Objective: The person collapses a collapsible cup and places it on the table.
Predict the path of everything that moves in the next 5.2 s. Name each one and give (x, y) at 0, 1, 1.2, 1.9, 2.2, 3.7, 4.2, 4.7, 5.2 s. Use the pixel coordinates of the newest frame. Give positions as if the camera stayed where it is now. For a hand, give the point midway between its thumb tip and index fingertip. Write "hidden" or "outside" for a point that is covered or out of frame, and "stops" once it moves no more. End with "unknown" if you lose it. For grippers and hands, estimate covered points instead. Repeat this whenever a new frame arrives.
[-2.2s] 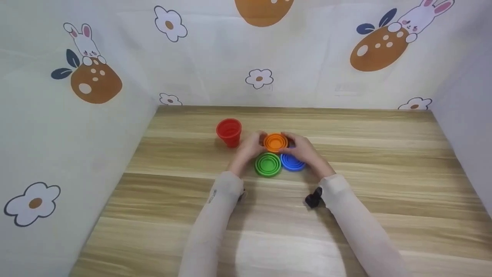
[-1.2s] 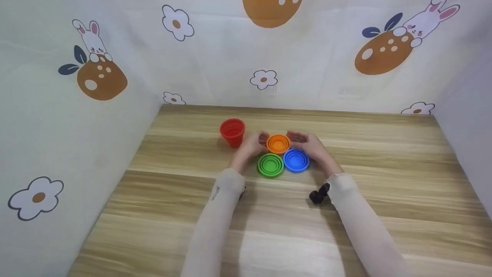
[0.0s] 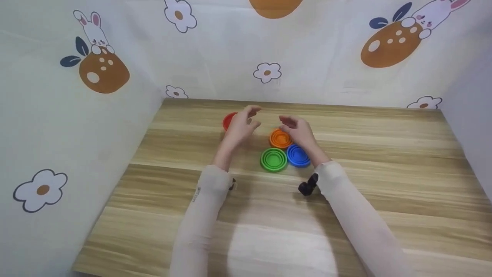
red collapsible cup: (231, 122) (231, 122) (231, 122) (236, 125) (238, 124) (283, 146) (289, 150) (291, 144) (289, 139)
left hand: (257, 118) (222, 117) (223, 119) (226, 127) (228, 127) (270, 139) (280, 146) (281, 140) (277, 135)
right hand: (277, 124) (254, 127) (250, 129) (245, 132) (246, 132) (283, 141) (289, 145) (293, 138) (294, 139)

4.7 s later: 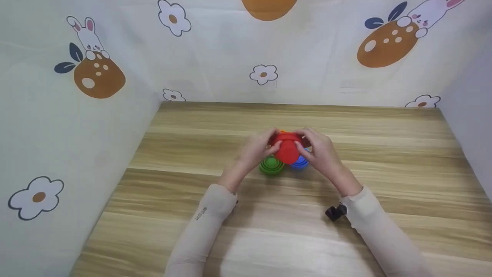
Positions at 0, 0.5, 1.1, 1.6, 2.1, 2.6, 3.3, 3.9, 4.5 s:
red collapsible cup: (288, 147) (285, 143) (287, 143) (286, 134) (290, 139) (287, 141) (285, 135) stops
left hand: (278, 142) (274, 138) (276, 140) (275, 132) (279, 135) (278, 134) (273, 130) stops

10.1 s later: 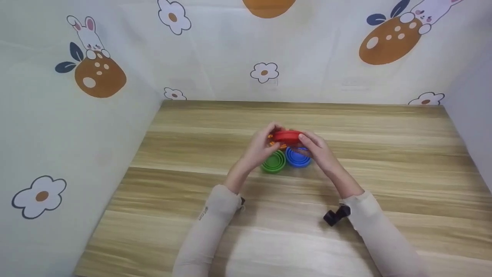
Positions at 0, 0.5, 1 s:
red collapsible cup: (288, 137) (290, 134) (299, 127)
left hand: (280, 139) (280, 135) (289, 129)
right hand: (292, 136) (294, 134) (302, 129)

